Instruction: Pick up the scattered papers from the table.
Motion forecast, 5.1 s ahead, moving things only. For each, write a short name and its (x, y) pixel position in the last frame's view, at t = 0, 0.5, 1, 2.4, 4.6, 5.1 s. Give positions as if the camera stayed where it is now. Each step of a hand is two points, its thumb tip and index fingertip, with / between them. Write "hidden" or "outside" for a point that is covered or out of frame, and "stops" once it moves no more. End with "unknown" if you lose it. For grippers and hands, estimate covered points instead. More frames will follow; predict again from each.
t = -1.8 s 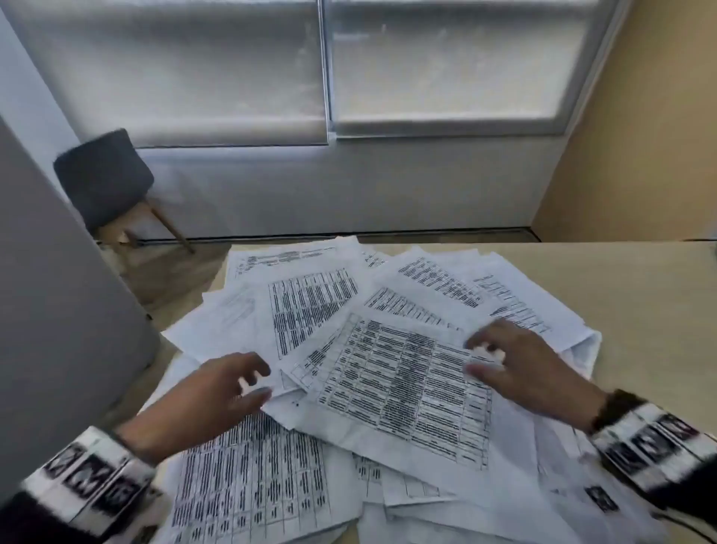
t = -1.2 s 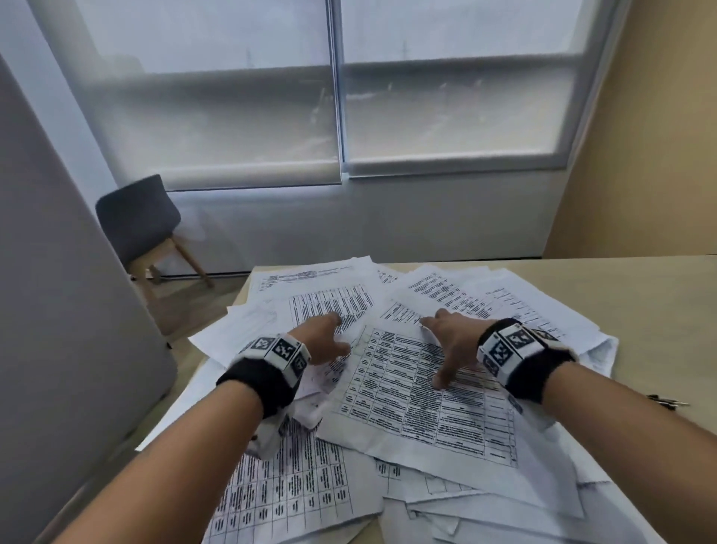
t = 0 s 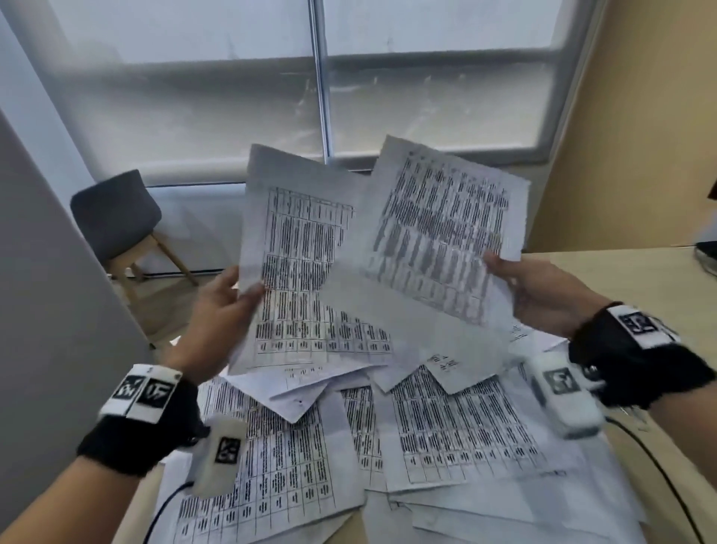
stack of printed papers: (308, 264) (292, 292) (132, 262) (309, 303) hidden hidden
sheet with printed table: (431, 247) (304, 280) hidden hidden hidden hidden
sheet with printed table: (316, 312) (318, 322) (319, 330) hidden hidden hidden
sheet with red I.T. mark: (224, 328) (224, 328) (224, 328) hidden (271, 324) (378, 255)
left hand: (262, 287)/(264, 270) (249, 305)/(252, 303) (101, 297)/(102, 302) (280, 304)/(268, 292) unknown
right hand: (485, 253)/(483, 267) (352, 268)/(364, 260) (340, 339)/(376, 317) (362, 284)/(379, 259) (306, 279)/(314, 274) (414, 225)/(415, 220)

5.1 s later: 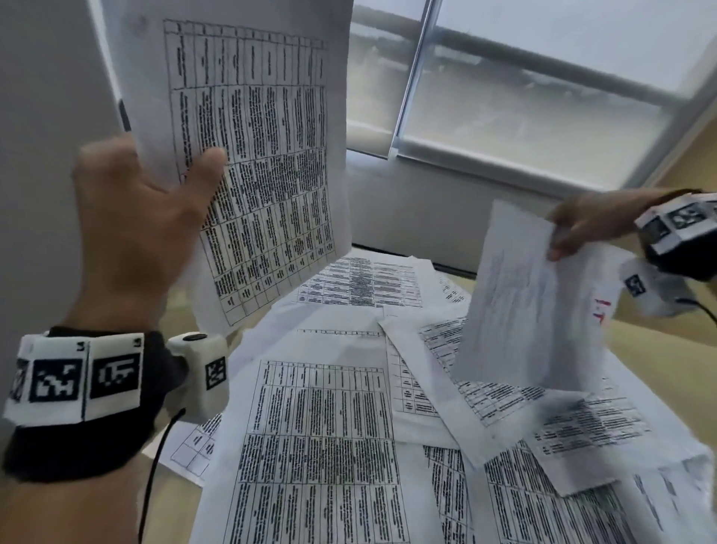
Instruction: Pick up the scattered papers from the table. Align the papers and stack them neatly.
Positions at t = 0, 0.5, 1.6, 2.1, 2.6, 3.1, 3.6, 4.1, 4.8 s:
stack of printed papers: hidden hidden (274, 176) (266, 171) (284, 200) (361, 243) (415, 288) (484, 337) (565, 289)
sheet with red I.T. mark: (538, 303) (483, 386) (464, 369) (455, 379) (448, 348) (544, 143) (628, 173) (579, 255) (561, 297)
right hand: (550, 264)/(554, 259) (452, 345)/(438, 317) (464, 328)/(462, 316) (437, 334)/(440, 324) (460, 294)/(466, 287) (653, 117)/(656, 104) (696, 189)/(693, 177) (685, 260)/(676, 252) (655, 276)/(680, 250)

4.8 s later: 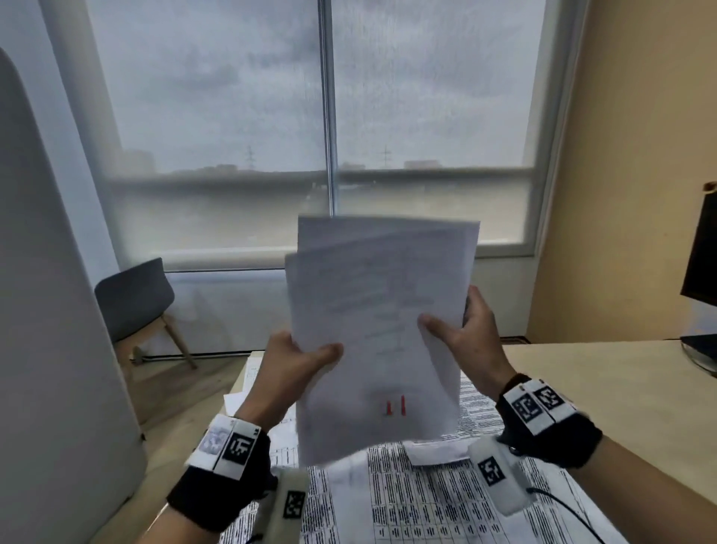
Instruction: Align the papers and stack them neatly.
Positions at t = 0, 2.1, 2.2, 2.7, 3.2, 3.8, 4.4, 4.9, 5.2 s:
stack of printed papers: (379, 337) (236, 305) (236, 308) (216, 310) (180, 319) (158, 323) (153, 320) (142, 326) (219, 335)
sheet with printed table: hidden (446, 369) (455, 404) (426, 454) (345, 376) (269, 487) (261, 499) (282, 416) (310, 333)
sheet with printed table: hidden (432, 476) (432, 476) (432, 476) (303, 422) hidden hidden hidden hidden
left hand: (339, 350)/(339, 336) (223, 314)/(199, 323) (218, 312)/(200, 323) (197, 306)/(189, 308) (159, 319)/(161, 329) (138, 327)/(132, 342) (132, 323)/(131, 334) (100, 324)/(100, 357) (228, 342)/(225, 361)
right hand: (419, 315)/(441, 295) (479, 357)/(493, 364) (476, 398)/(485, 402) (456, 438)/(472, 408) (379, 378)/(388, 374) (311, 457)/(330, 442) (289, 478)/(326, 427) (345, 385)/(354, 370) (369, 324)/(374, 323)

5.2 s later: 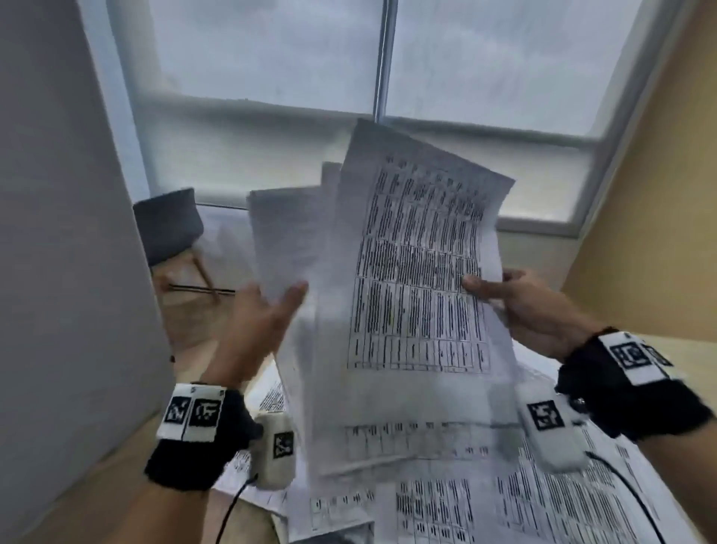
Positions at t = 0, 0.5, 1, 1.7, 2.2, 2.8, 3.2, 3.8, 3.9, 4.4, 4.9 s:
stack of printed papers: (294, 269) (416, 292) (418, 322) (352, 284) (345, 274) (310, 252) (304, 252) (246, 248) (244, 247) (251, 254) (353, 293)
sheet with printed table: hidden hidden hidden (572, 478) (593, 467) (470, 464) (472, 461) (343, 427) (341, 429) (377, 387) (508, 329)
left hand: (302, 278)/(299, 298) (375, 289)/(361, 306) (391, 303)/(376, 305) (339, 296)/(340, 281) (333, 286)/(320, 268) (301, 264)/(287, 248) (292, 262)/(277, 252) (237, 256)/(224, 247) (237, 257)/(226, 250) (214, 244)/(205, 279) (336, 273)/(315, 301)
right hand: (468, 281)/(460, 281) (479, 273)/(502, 251) (468, 301)/(489, 280) (560, 438)/(611, 434) (610, 417)/(616, 410) (471, 423)/(506, 416) (498, 417)/(509, 376) (380, 383)/(398, 372) (382, 379)/(393, 371) (412, 348)/(422, 318) (551, 300)/(539, 286)

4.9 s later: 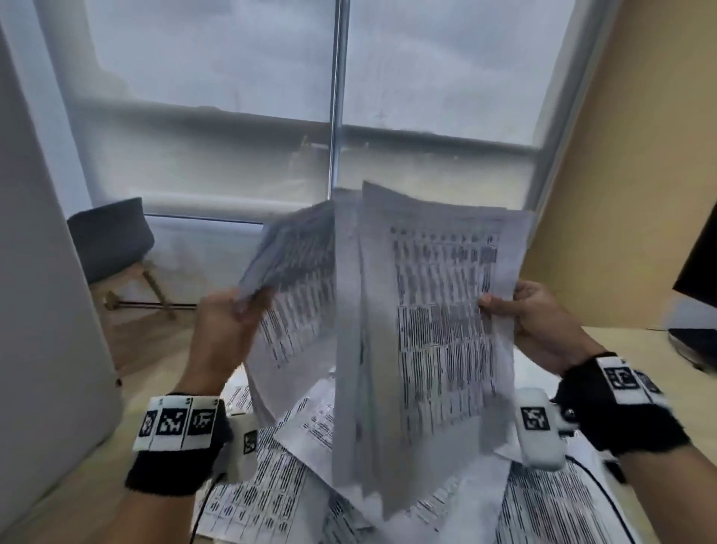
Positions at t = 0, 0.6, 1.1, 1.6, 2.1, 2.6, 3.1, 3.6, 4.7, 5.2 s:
stack of printed papers: (300, 303) (412, 327) (401, 356) (396, 339) (313, 276) (265, 261) (220, 246) (194, 240) (156, 244) (179, 241)
sheet with printed table: (439, 331) (418, 316) hidden hidden hidden hidden hidden hidden hidden hidden
sheet with printed table: (461, 379) (461, 379) (461, 379) (461, 379) (461, 379) (446, 381) (440, 383) (390, 323) (305, 340) (319, 269)
left hand: (280, 284)/(261, 313) (380, 327)/(368, 328) (374, 336)/(360, 335) (375, 336)/(359, 323) (307, 284)/(292, 283) unknown
right hand: (483, 301)/(476, 288) (468, 297)/(474, 284) (456, 317)/(461, 301) (450, 319)/(460, 297) (465, 364)/(478, 347) (429, 385)/(447, 344) (444, 364)/(448, 355) (401, 298)/(401, 297) (312, 322)/(312, 320) (369, 242)/(372, 241)

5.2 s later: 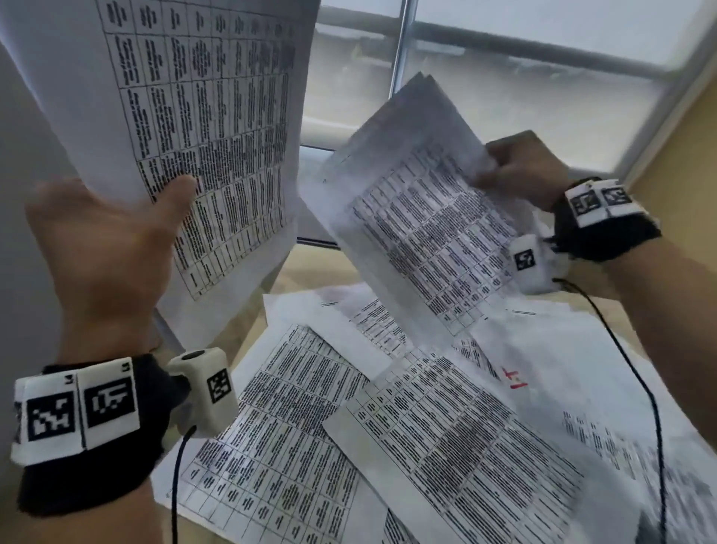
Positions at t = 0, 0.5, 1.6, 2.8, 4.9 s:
stack of printed papers: (207, 150) (235, 149) (357, 278) (499, 332) hidden
sheet with printed table: (426, 219) (496, 457) (527, 310) (494, 339) hidden
right hand: (466, 179)/(472, 178) (505, 387)/(524, 391) (624, 297)/(601, 293) (596, 307)/(605, 278) (555, 345)/(538, 328)

